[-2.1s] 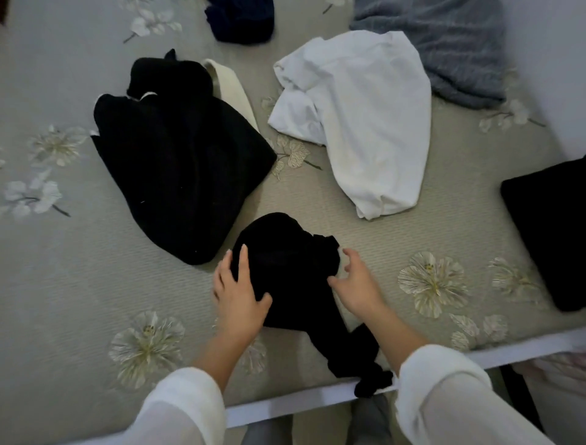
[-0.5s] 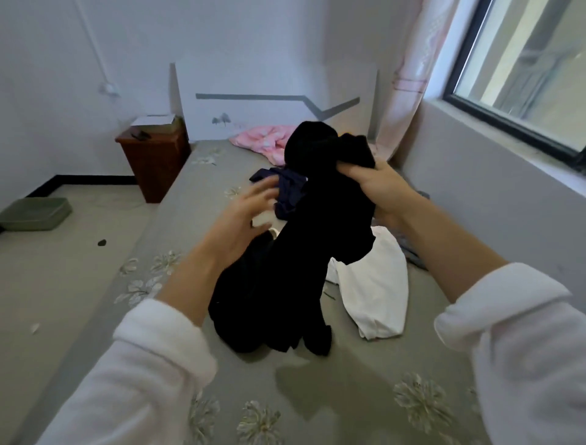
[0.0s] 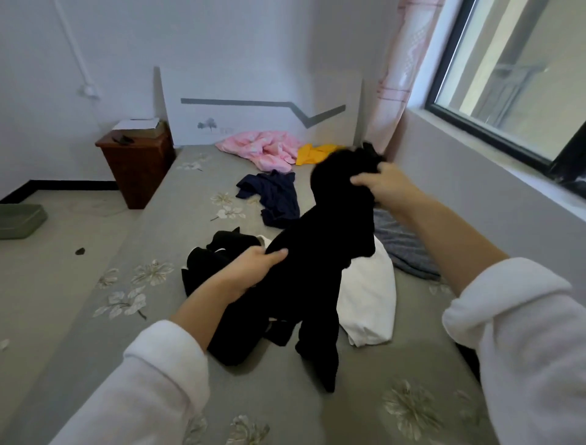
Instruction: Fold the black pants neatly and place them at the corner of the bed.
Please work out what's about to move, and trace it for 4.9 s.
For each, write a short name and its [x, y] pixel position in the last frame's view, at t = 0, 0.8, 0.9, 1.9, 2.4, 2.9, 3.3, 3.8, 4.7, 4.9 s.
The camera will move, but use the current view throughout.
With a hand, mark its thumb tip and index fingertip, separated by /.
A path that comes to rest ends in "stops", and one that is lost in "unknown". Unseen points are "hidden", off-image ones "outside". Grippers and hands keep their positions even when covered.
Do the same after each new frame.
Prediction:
black long-sleeved top with orange trim: [320, 252] [311, 288] [311, 284] [344, 281] [341, 272] [317, 265] [306, 284] [303, 298] [304, 332] [309, 374]
left hand: [287, 253]/[292, 263] [295, 216]/[305, 228] [289, 233]/[296, 244] [321, 211]/[329, 213] [324, 224]/[336, 221] [300, 187]/[312, 190] [255, 201]/[268, 202] [207, 253]/[203, 249] [204, 361]/[223, 351] [203, 442]/[222, 425]
right hand: [350, 178]/[352, 174] [335, 249]/[330, 246] [341, 238]/[339, 234] [376, 209]/[382, 207] [391, 211]/[387, 205] [360, 267]/[352, 262] [379, 228]/[397, 250] [409, 258]/[414, 254] [424, 337]/[417, 333] [417, 409]/[413, 399]

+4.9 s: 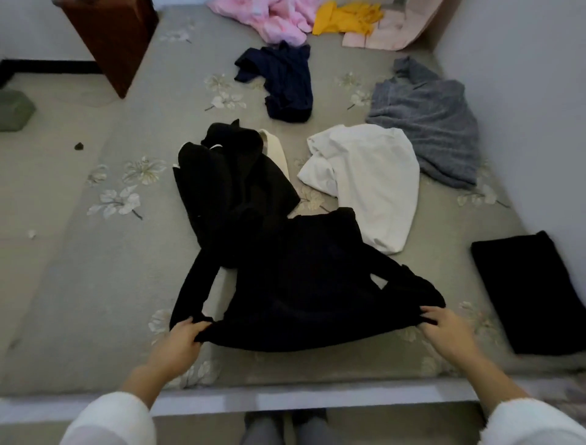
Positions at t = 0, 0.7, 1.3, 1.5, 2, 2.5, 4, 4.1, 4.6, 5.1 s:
black long-sleeved top with orange trim: [307, 284] [314, 304] [310, 299] [310, 294] [290, 273] [293, 273] [310, 298] [309, 300] [309, 298] [295, 295]
left hand: [197, 338]/[216, 324] [288, 357]/[262, 333] [259, 291]/[259, 282] [282, 272]/[291, 255] [244, 236]/[240, 222] [241, 220]/[237, 217] [407, 357]/[405, 313] [405, 368]/[410, 328] [395, 363]/[389, 358] [357, 356]/[360, 341]
right hand: [419, 324]/[416, 314] [354, 353]/[359, 322] [342, 297]/[343, 287] [322, 270]/[323, 257] [314, 249]/[321, 228] [348, 218]/[348, 221] [473, 283]/[467, 285] [464, 288]/[459, 290] [420, 240]/[437, 225] [353, 304]/[355, 304]

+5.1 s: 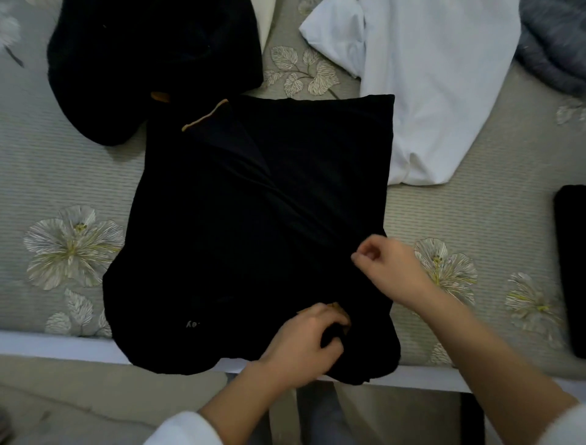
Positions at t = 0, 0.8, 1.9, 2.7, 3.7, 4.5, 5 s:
black long-sleeved top with orange trim: [261, 229] [271, 227] [281, 215] [268, 222] [258, 230] [251, 227] [251, 225]
left hand: [342, 337]/[352, 313] [265, 194]/[249, 193] [245, 95]/[240, 110] [200, 168]/[192, 140] [67, 303]/[85, 294] [201, 283]/[208, 249] [155, 321]/[140, 299]
right hand: [352, 256]/[355, 257] [340, 243]/[343, 226] [350, 231]/[349, 239] [307, 280]/[308, 270] [190, 317]/[199, 301] [257, 244]/[248, 246] [192, 219]/[197, 222]

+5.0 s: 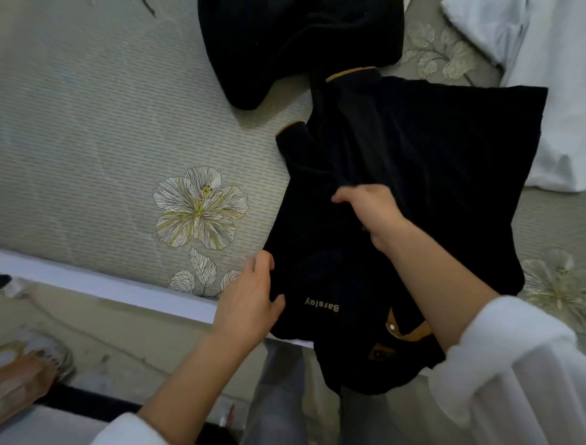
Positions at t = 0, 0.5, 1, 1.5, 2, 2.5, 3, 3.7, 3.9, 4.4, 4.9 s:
black long-sleeved top with orange trim: [403, 211] [385, 223] [384, 217] [379, 220] [387, 214] [393, 214] [387, 216] [394, 226] [392, 222] [399, 235] [397, 268]
left hand: [282, 292]/[272, 269] [271, 289]/[259, 287] [281, 299]/[256, 297] [284, 305]/[302, 267] [307, 285]/[309, 264] [286, 279]/[289, 255] [297, 312]/[321, 292] [316, 338]/[306, 370] [341, 352]/[331, 344] [343, 342]/[339, 348] [351, 432]/[354, 427]
right hand: [333, 196]/[336, 200] [407, 132]/[413, 127] [393, 189]/[410, 180] [451, 140]/[445, 124] [414, 168]/[432, 167] [482, 208]/[481, 204] [476, 192]/[489, 188] [485, 387]/[480, 388] [433, 377]/[424, 370] [437, 371]/[436, 358] [430, 397]/[420, 384]

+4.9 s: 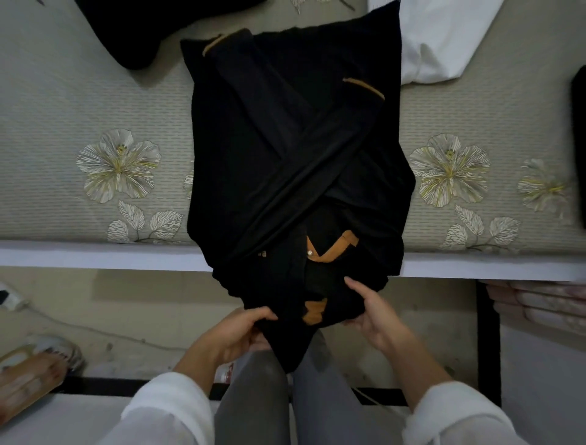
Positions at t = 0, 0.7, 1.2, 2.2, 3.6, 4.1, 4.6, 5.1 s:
black long-sleeved top with orange trim: [298, 179] [291, 113] [299, 112] [287, 162] [219, 132] [227, 152] [218, 157] [344, 125]
left hand: [277, 318]/[282, 317] [231, 70]/[236, 84] [259, 100]/[256, 74] [255, 168]/[236, 124] [177, 183]/[186, 191] [169, 172]/[170, 169] [163, 178]/[168, 180] [268, 96]/[268, 82]
right hand: [342, 279]/[343, 276] [366, 85]/[358, 99] [326, 103]/[336, 75] [389, 139]/[396, 131] [233, 89]/[244, 67] [273, 136]/[282, 133] [249, 116]/[278, 112] [421, 108]/[416, 109]

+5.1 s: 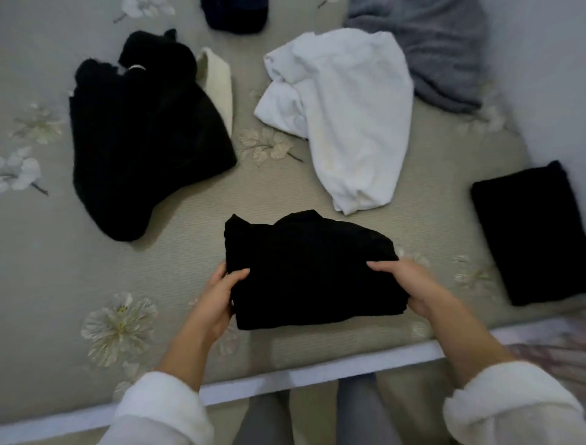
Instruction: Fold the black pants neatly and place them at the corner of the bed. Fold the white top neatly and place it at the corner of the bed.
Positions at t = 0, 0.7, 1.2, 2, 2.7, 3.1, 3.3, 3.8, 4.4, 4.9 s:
black long-sleeved top with orange trim: [311, 271] outside [558, 230] [536, 223] stops
white top: [348, 110] [348, 110] [348, 110] [348, 110] [351, 117] [346, 136] [357, 130] [394, 88] [384, 72] [357, 176]
left hand: [250, 271]/[247, 253] [574, 182]/[568, 170] [513, 190]/[503, 174] [421, 203]/[411, 184] [366, 187]/[366, 195] [379, 187]/[382, 199] [394, 95]/[389, 117] unknown
right hand: [365, 264]/[362, 260] outside [546, 275]/[537, 279] [479, 241]/[487, 223] [387, 203]/[384, 170] [374, 229]/[383, 173] [400, 165]/[394, 166] unknown

